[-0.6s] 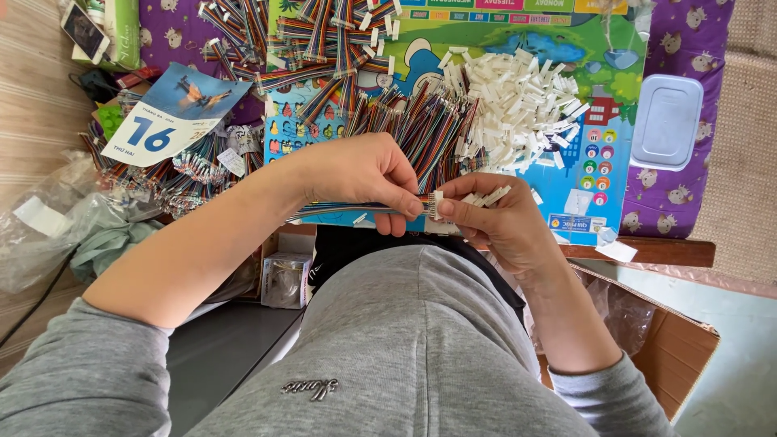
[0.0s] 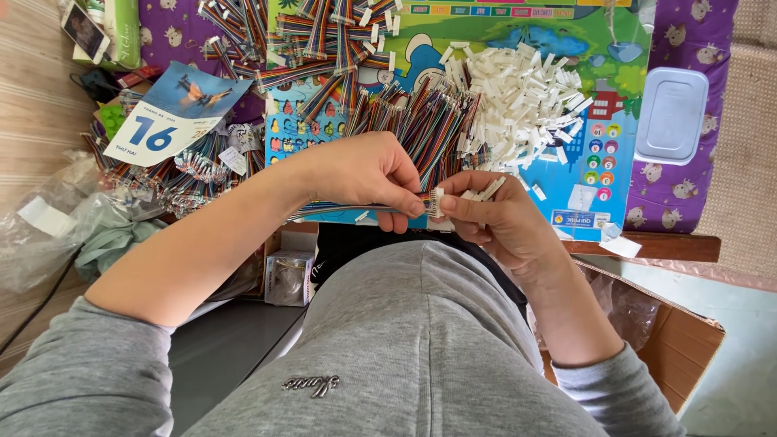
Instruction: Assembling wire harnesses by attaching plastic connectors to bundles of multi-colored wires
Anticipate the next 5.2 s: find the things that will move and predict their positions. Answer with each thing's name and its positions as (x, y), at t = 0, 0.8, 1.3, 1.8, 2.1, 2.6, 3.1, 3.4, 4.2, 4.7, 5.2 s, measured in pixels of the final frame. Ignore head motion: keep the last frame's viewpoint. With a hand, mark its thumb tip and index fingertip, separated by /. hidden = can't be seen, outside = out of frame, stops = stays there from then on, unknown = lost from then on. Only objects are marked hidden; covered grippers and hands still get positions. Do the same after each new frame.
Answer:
multi-colored ribbon wire: (362, 206) (374, 205) (372, 213) (369, 216) (373, 215) (373, 206) (328, 40) (319, 36) stops
white plastic connector: (437, 203) (443, 200) (437, 204) (433, 206) (439, 194) (436, 189) (374, 62) outside stops
handful of white plastic connectors: (483, 193) (488, 195) (480, 202) (476, 206) (481, 196) (475, 196) (529, 200) (505, 214) hidden hidden (505, 203)
multi-colored ribbon wire: hidden hidden hidden hidden hidden hidden hidden hidden (448, 156) (423, 208) (419, 215)
left hand: (419, 212)/(424, 218) (425, 211)/(428, 222) (425, 211)/(425, 225) (413, 206)/(411, 230) (428, 195)/(415, 222) (420, 187)/(406, 206) (395, 96)/(387, 81) (414, 209)/(406, 188) (457, 196)/(455, 191) (472, 179)/(469, 181) (469, 182)/(466, 190)
right hand: (439, 203)/(436, 196) (440, 202)/(442, 194) (437, 208)/(438, 199) (427, 203)/(430, 195) (434, 193)/(437, 188) (433, 188)/(435, 185) (534, 161)/(504, 181) (495, 189)/(485, 177) (436, 221)/(433, 223) (477, 152)/(464, 166) (496, 140)/(469, 160)

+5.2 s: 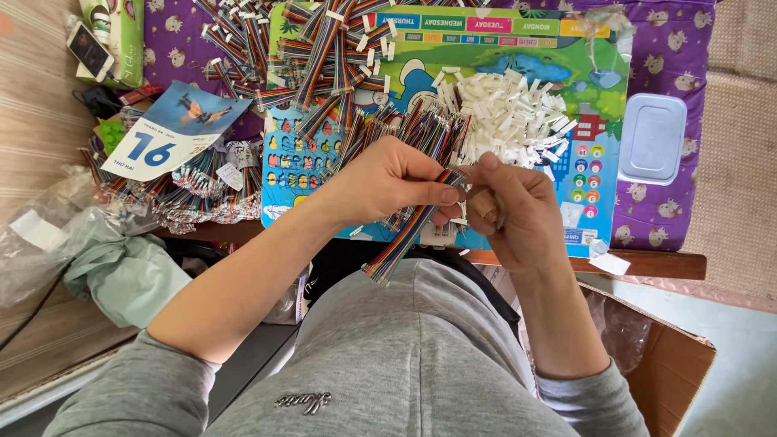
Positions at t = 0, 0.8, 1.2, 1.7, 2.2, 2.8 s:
handful of white plastic connectors: (495, 216) hidden hidden (476, 232) (478, 225) (479, 236)
multi-colored ribbon wire: (413, 227) (400, 230) (404, 214) (399, 221) (390, 240) (381, 246)
white plastic connector: hidden hidden hidden hidden (458, 192) (442, 213)
left hand: (460, 195)/(458, 203) (448, 202)/(449, 204) (451, 184)/(453, 189) (452, 192)/(453, 195) (444, 226)/(446, 225) (445, 236)/(444, 235)
right hand: (486, 157)/(461, 175) (451, 159)/(445, 176) (466, 157)/(463, 190) (474, 166)/(454, 189) (456, 201)/(448, 178) (444, 214)/(434, 205)

